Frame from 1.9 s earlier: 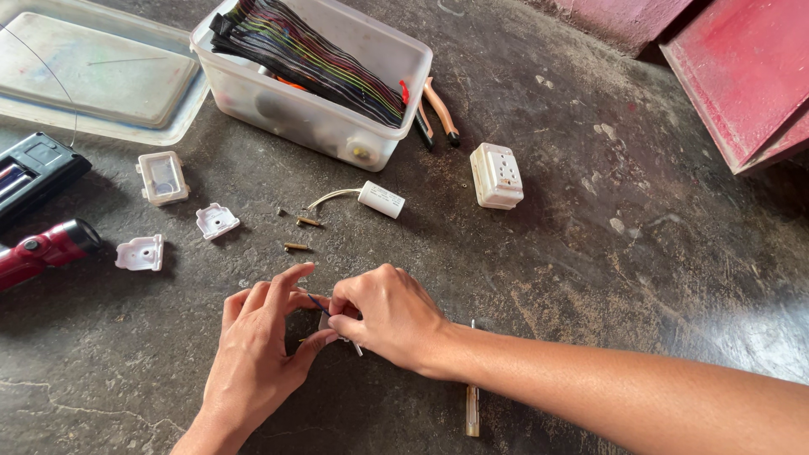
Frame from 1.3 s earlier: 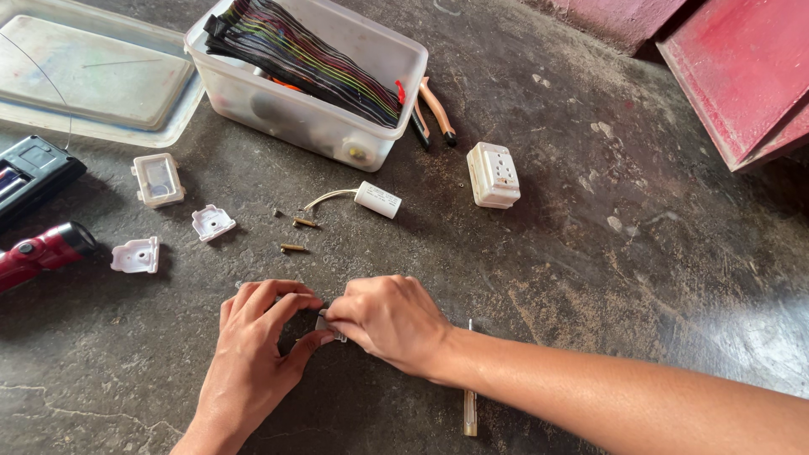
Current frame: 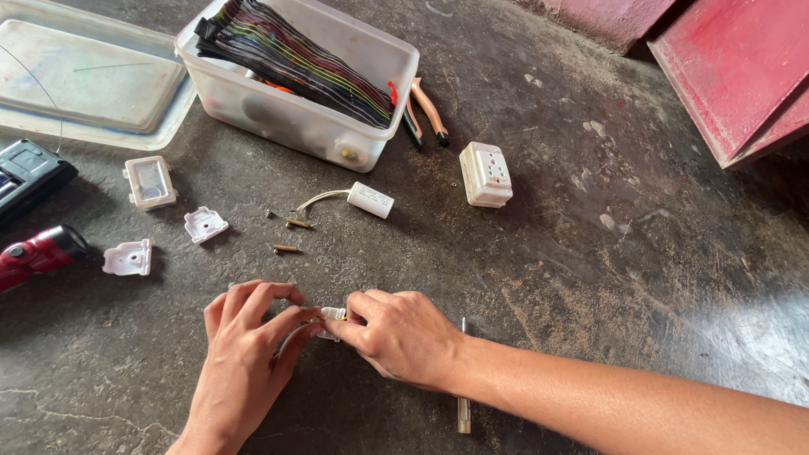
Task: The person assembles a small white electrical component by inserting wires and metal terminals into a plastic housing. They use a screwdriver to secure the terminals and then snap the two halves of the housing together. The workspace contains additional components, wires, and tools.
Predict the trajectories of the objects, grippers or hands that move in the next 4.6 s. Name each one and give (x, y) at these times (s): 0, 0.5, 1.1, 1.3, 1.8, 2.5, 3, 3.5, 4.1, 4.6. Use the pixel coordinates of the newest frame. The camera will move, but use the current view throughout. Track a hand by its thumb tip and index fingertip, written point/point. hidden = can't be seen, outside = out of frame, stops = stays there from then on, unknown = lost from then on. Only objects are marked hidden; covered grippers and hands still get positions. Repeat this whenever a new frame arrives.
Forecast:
blue wire with metal pin: hidden (304, 311) (310, 311) (314, 314) (313, 312) (329, 325) stops
yellow wire with metal pin: hidden (296, 313) (324, 319) stops
right hand: (347, 340)/(329, 324) (353, 342)/(326, 318) (365, 376)/(335, 322) (376, 368)/(336, 322) (384, 364)/(334, 318) (453, 324)/(445, 313) (357, 329)/(354, 317) (459, 307)/(456, 289) (438, 340)/(441, 308) (423, 340)/(424, 310)

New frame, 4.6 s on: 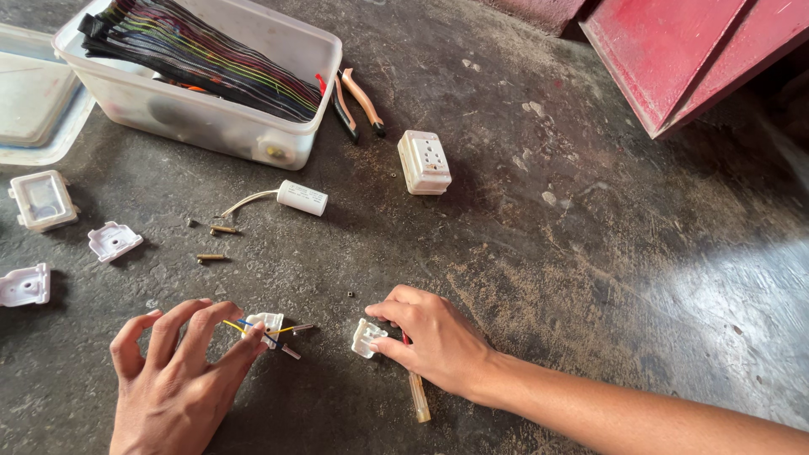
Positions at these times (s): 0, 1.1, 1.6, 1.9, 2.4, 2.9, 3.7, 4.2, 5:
cream plastic plug housing half: (264, 330) (262, 332) (263, 331) (263, 331) (263, 338) (264, 338) (263, 341) (276, 345) (214, 404)
white plug cover with square hole: (369, 337) (349, 336) (353, 310) (324, 322) (267, 318) (273, 323) (270, 326) (293, 323) (325, 309)
blue wire with metal pin: (267, 335) (262, 338) (263, 337) (260, 337) (259, 341) (252, 334) (254, 339) (270, 340) (264, 377)
yellow wire with metal pin: (262, 332) (261, 335) (264, 334) (261, 334) (243, 337) (236, 330) (228, 335) (249, 337) (235, 332)
left hand: (255, 360)/(263, 335) (256, 364)/(259, 332) (257, 363)/(256, 333) (259, 358)/(259, 330) (237, 368)/(259, 341) (247, 365)/(260, 337) (256, 345)/(241, 315) (275, 336)/(255, 310) (233, 357)/(250, 321)
right hand: (370, 343)/(371, 312) (354, 344)/(349, 332) (357, 298)/(345, 289) (334, 315)/(324, 305) (278, 319)/(259, 300) (281, 321)/(267, 310) (277, 328)/(273, 315) (298, 320)/(294, 309) (332, 307)/(324, 296)

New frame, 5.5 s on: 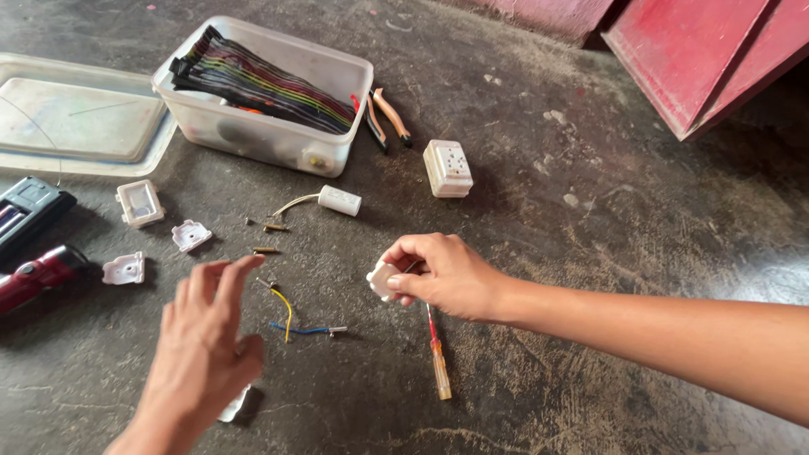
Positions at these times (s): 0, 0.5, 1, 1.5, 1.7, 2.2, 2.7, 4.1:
cream plastic plug housing half: (235, 403) (235, 403) (266, 324) (324, 305) (337, 294) (345, 262) (343, 257) (343, 250)
white plug cover with square hole: (384, 281) (375, 296) (372, 263) (391, 294) (379, 307) (370, 284) (329, 295) (363, 265)
left hand: (251, 338)/(253, 256) outside/(267, 365) (266, 301)/(275, 305) (288, 264)/(325, 249) (292, 264)/(340, 255) (265, 220)/(377, 200) (363, 305)/(393, 220) (288, 178)/(386, 164)
right hand: (390, 281)/(383, 271) (381, 295)/(373, 287) (379, 265)/(368, 255) (405, 290)/(377, 281) (397, 305)/(373, 289) (397, 287)/(384, 236) (378, 292)/(382, 272) (385, 265)/(379, 231)

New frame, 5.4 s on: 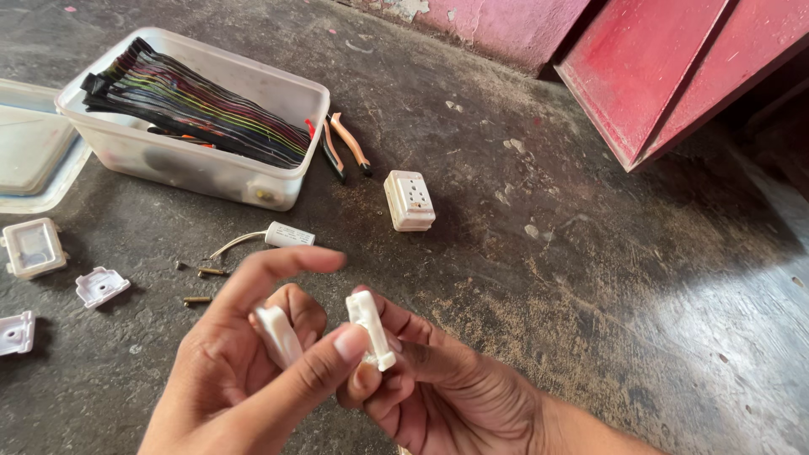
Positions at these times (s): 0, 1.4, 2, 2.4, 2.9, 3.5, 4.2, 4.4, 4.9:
cream plastic plug housing half: (279, 337) (280, 379) (291, 328) (306, 339) (318, 349) (318, 345) (328, 361) (323, 363) (320, 369)
white plug cover with square hole: (370, 330) (280, 322) (372, 302) (350, 338) (343, 351) (345, 342) (349, 342) (346, 352) (338, 363)
left hand: (336, 342)/(322, 284) (263, 316)/(282, 313) (287, 321)/(287, 329) (310, 334)/(315, 344) (315, 358)/(331, 366) (287, 357)/(346, 344) (305, 351)/(347, 353) (304, 358)/(351, 362) (301, 361)/(348, 357)
right hand: (397, 341)/(354, 300) (290, 417)/(294, 373) (397, 311)/(375, 275) (344, 369)/(344, 318) (345, 400)/(329, 327) (339, 382)/(328, 313) (349, 392)/(334, 311) (338, 394)/(325, 319) (337, 408)/(321, 332)

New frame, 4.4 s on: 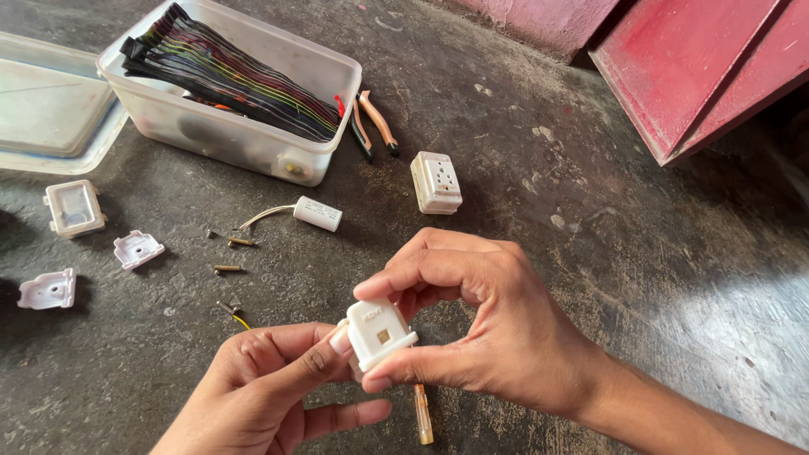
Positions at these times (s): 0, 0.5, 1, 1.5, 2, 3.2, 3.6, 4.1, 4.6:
cream plastic plug housing half: (348, 344) (345, 350) (344, 332) (348, 333) (337, 306) (320, 273) (327, 300) (328, 301) (320, 297)
white plug cover with square hole: (379, 332) (372, 343) (372, 325) (375, 329) (369, 305) (349, 271) (356, 295) (358, 296) (407, 242)
left hand: (330, 338)/(375, 345) (327, 340)/(372, 340) (319, 330)/(361, 334) (319, 330)/(366, 331) (321, 320)/(373, 312) (300, 297)/(340, 279) (317, 322)/(353, 309) (318, 324)/(339, 311) (289, 321)/(319, 295)
right hand: (372, 374)/(359, 298) (370, 388)/(355, 310) (360, 370)/(359, 293) (362, 373)/(359, 296) (363, 344)/(361, 265) (339, 310)/(341, 236) (346, 338)/(341, 265) (351, 334)/(346, 263) (432, 239)/(386, 233)

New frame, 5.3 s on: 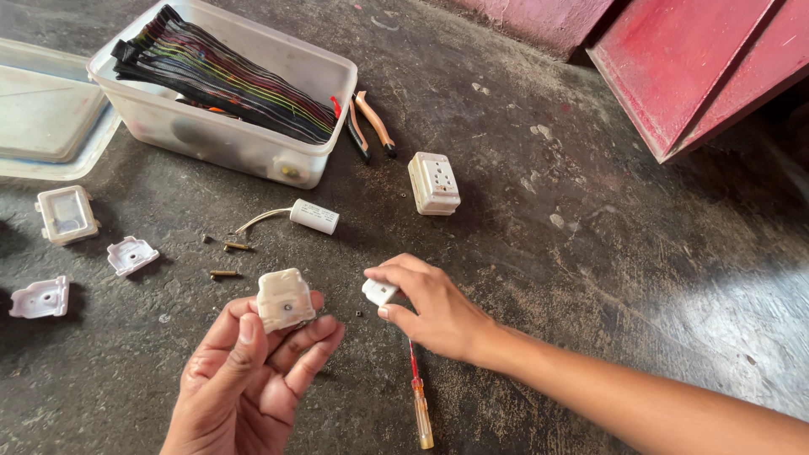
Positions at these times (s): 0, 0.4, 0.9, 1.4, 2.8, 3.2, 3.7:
cream plastic plug housing half: (284, 300) (257, 297) (239, 327) (227, 332) (215, 334) (208, 329) (206, 324)
white plug cover with square hole: (380, 291) (370, 312) stops
left hand: (249, 318)/(270, 302) (218, 315)/(258, 295) (209, 342)/(237, 332) (200, 348)/(226, 336) (186, 348)/(224, 332) (181, 344)/(209, 330) (181, 339)/(208, 323)
right hand: (381, 308)/(368, 272) (378, 334)/(354, 299) (338, 360)/(331, 344) (348, 394)/(325, 374) (395, 429)/(357, 411) (424, 403)/(417, 388) (384, 356)/(367, 319)

